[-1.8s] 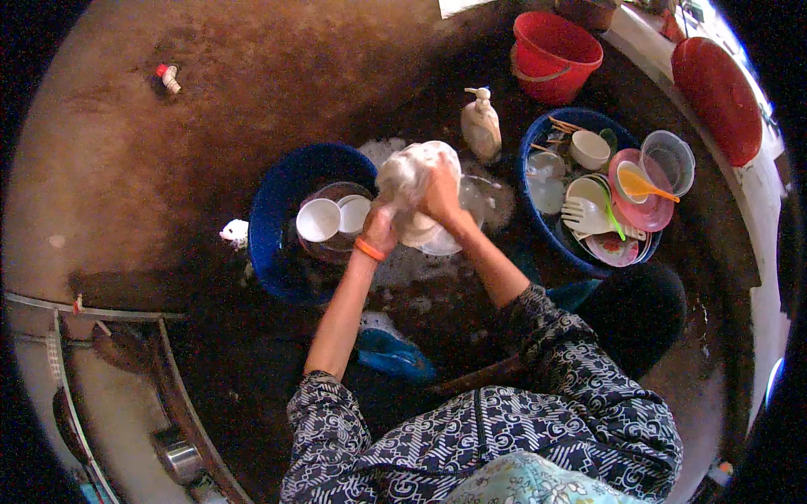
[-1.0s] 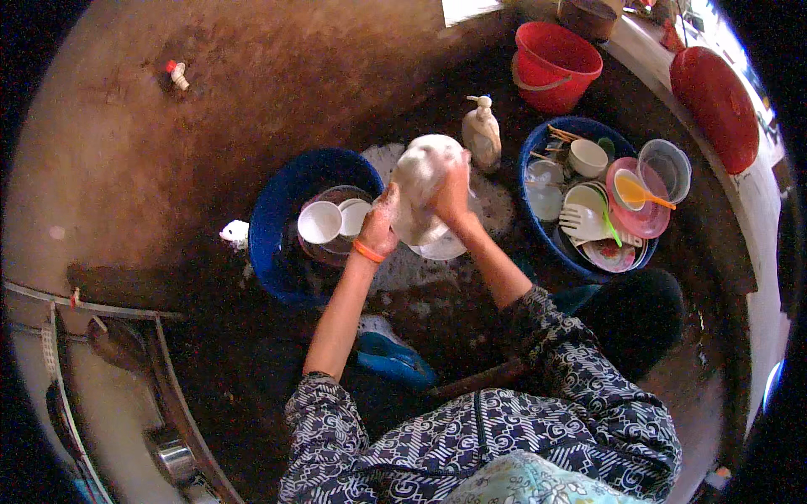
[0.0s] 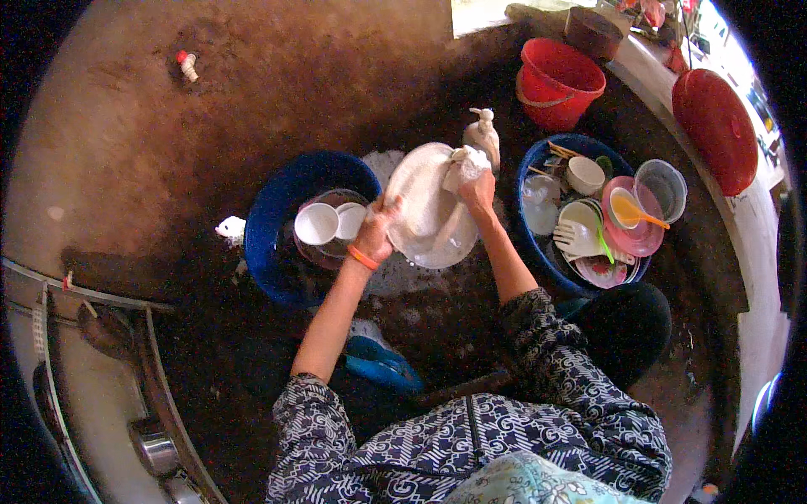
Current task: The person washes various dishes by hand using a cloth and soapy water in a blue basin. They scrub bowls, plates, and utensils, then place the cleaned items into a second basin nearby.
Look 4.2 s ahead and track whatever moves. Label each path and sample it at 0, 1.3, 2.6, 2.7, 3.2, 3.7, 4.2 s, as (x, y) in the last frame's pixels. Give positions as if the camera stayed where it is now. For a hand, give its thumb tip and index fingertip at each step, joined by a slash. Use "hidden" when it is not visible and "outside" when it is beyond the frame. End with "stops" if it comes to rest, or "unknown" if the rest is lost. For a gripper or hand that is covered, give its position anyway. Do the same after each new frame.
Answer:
white soapy dishcloth: (464, 171) (446, 226) (446, 226) (446, 226) (446, 226) (440, 235) (410, 205)
white plate: (427, 202) (312, 258) stops
small white bowl: hidden (533, 217) (532, 208) (532, 193) (393, 216) (403, 219) (431, 216)
left hand: (400, 196)/(405, 185) (372, 196)/(366, 179) (408, 217)/(402, 202) (409, 216)/(406, 207) (394, 211)/(403, 205) (387, 224)/(384, 205) (421, 211)/(418, 198)
right hand: (454, 165)/(461, 163) (528, 222)/(529, 221) (535, 196)/(538, 202) (544, 179)/(541, 184) (403, 244)/(398, 227) (446, 242)/(446, 239) (424, 202)/(402, 178)

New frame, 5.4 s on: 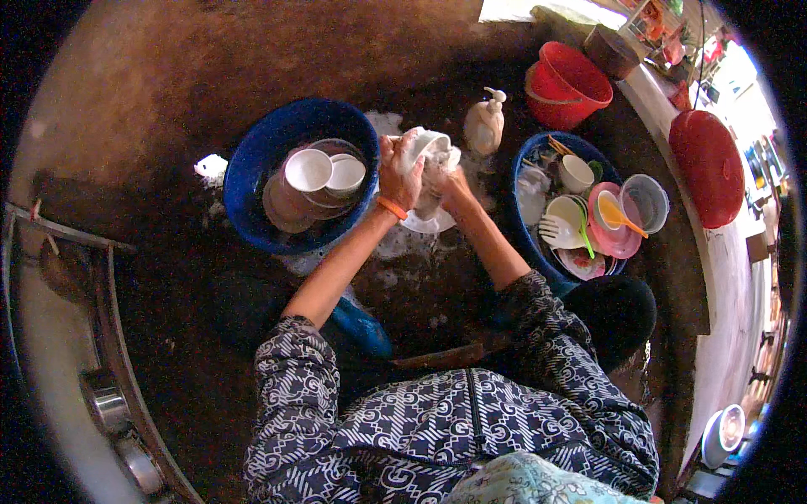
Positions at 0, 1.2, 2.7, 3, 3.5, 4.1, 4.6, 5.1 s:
white soapy dishcloth: (440, 170) (420, 140) (444, 167) (439, 171) (428, 172) (415, 151) (439, 168) (422, 174)
small white bowl: (426, 151) (417, 177) (422, 206) (423, 160) (415, 181) (419, 183) (418, 165) (421, 199)
left hand: (420, 161)/(417, 135) (406, 152)/(412, 142) (419, 188)/(419, 182) (424, 172)/(416, 151) (414, 179)/(412, 176) (399, 164)/(411, 166) (422, 166)/(417, 148) (416, 187)/(417, 173)
right hand: (418, 175)/(424, 153) (419, 156)/(421, 114) (425, 183)/(421, 158) (429, 168)/(434, 162) (430, 174)/(428, 159) (413, 142)/(435, 111) (431, 172)/(436, 153) (435, 181)/(431, 160)

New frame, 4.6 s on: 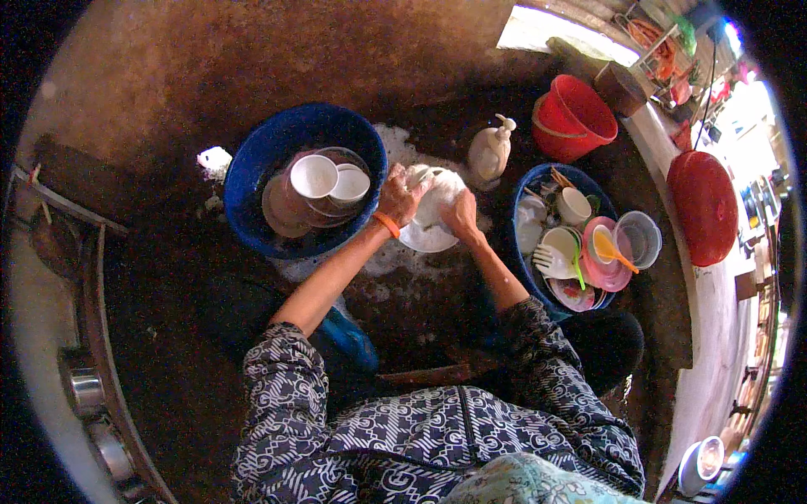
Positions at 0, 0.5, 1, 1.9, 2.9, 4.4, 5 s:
white soapy dishcloth: (441, 192) (425, 196) (421, 197) (425, 215) (425, 215) (413, 188) (440, 202)
small white bowl: (425, 186) (422, 221) (401, 179) (329, 207) (327, 194) stops
small white bowl: hidden hidden hidden hidden (539, 188) (409, 220) (440, 181)
left hand: (426, 188)/(423, 170) (417, 208)/(419, 194) (396, 182)/(388, 162) (314, 194)/(322, 181) (344, 200)/(339, 203) (401, 202)/(403, 190) (435, 187)/(430, 163)
right hand: (434, 195)/(440, 176) (437, 204)/(435, 183) (419, 213)/(421, 199) (504, 230)/(508, 237) (545, 194)/(540, 188) (419, 210)/(413, 181) (429, 203)/(436, 185)

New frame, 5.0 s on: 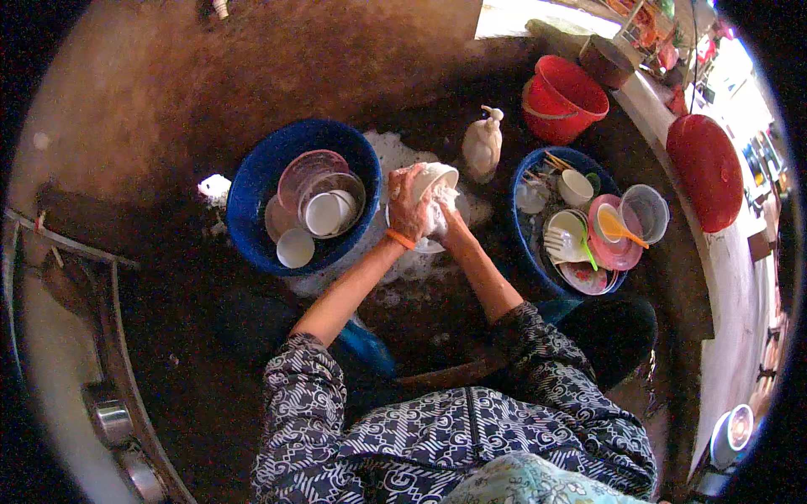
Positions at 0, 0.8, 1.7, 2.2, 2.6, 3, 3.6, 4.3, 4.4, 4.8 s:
white soapy dishcloth: (439, 202) (439, 206) (429, 147) (424, 190) (431, 199) (433, 189) (427, 193) (415, 191) (417, 191) (428, 201)
small white bowl: (434, 183) (434, 187) (420, 217) (410, 198) (444, 177) (424, 195) (414, 205) (403, 195) stops
left hand: (429, 189)/(422, 166) (428, 197)/(419, 170) (406, 206)/(405, 198) (413, 194)/(408, 187) (421, 186)/(411, 169) (418, 199)/(413, 183) (424, 207)/(424, 188) (423, 184)/(417, 182) (418, 181)/(410, 179) (394, 176)/(392, 180)
right hand: (428, 204)/(433, 186) (424, 208)/(427, 186) (423, 161)/(428, 133) (427, 202)/(434, 173) (414, 212)/(418, 192) (427, 199)/(435, 181) (426, 199)/(436, 180) (406, 198)/(430, 173) (397, 207)/(413, 186) (419, 206)/(421, 188)

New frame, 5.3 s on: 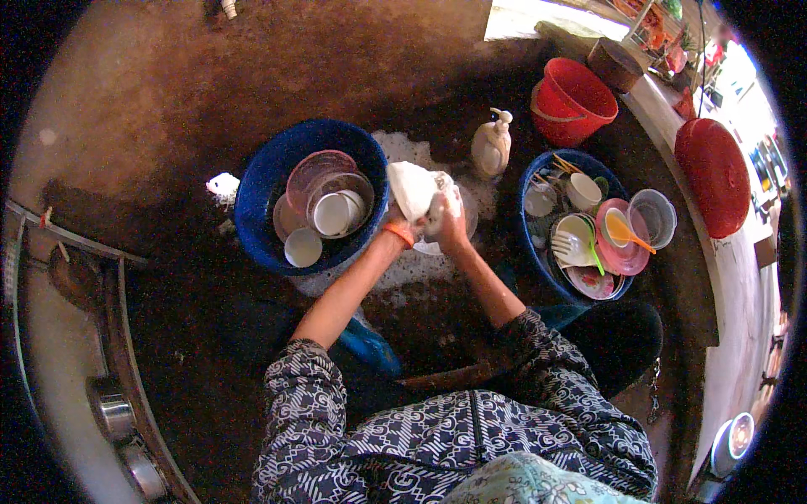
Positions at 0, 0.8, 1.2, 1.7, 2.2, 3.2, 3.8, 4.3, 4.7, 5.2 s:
white soapy dishcloth: (440, 202) (447, 221) (447, 221) (447, 221) (447, 221) (408, 206) (450, 175) (442, 177) (421, 197) (440, 216)
small white bowl: (410, 188) (350, 189) (286, 223) (296, 239) stops
white pronged rice paddle: (574, 251) (574, 251) (574, 251) (574, 243) (497, 185) (411, 185) (442, 197) (433, 196) (421, 177) (395, 173)
left hand: (404, 186)/(422, 179) (342, 195)/(347, 194) (290, 229)/(292, 232) (329, 200)/(334, 199) (441, 210)/(433, 183) (393, 225)/(395, 219) (410, 227)/(418, 236) (411, 224)/(421, 231) (397, 214)/(407, 225) (371, 209)/(392, 228)
right hand: (426, 198)/(433, 180) (459, 182)/(463, 182) (547, 229)/(566, 224) (544, 220)/(545, 221) (497, 157)/(488, 151) (410, 213)/(411, 195) (455, 169)/(466, 158) (432, 178)/(443, 164) (405, 197)/(416, 177) (440, 220)/(440, 202)

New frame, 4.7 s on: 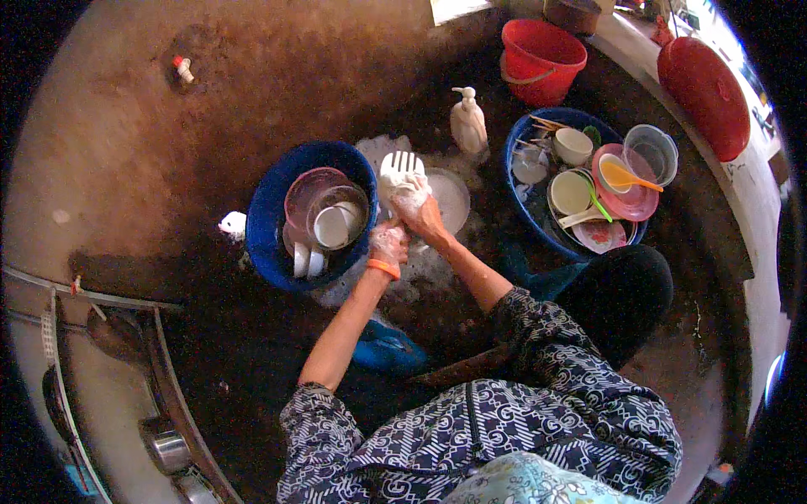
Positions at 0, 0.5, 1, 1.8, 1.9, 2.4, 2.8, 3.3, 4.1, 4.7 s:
white soapy dishcloth: (409, 194) (439, 207) (418, 200) (402, 212) (397, 219) (453, 159) (437, 202) stops
white pronged rice paddle: (401, 175) (371, 178) (379, 177) (404, 165) (402, 165) (411, 180) (273, 201) hidden hidden hidden
small cream-white bowl: (570, 193) (570, 193) (570, 193) (570, 193) (570, 193) (570, 193) (570, 193) (573, 195) (386, 219) (381, 214)
left hand: (393, 216)/(405, 225) (363, 218)/(389, 231) (377, 208)/(379, 210) (370, 205)/(393, 216) (365, 203)/(388, 212) (379, 222)/(392, 234) (289, 228)/(296, 223) (297, 228)/(300, 241) (373, 202)/(390, 203) (384, 219)/(382, 206)
right hand: (394, 197)/(402, 176) (441, 211)/(436, 193) (409, 214)/(411, 192) (400, 215)/(407, 185) (389, 229)/(393, 197) (441, 159)/(452, 150) (512, 155)/(518, 152) (551, 192)/(553, 195) (403, 236)/(401, 231) (457, 250)/(455, 236)

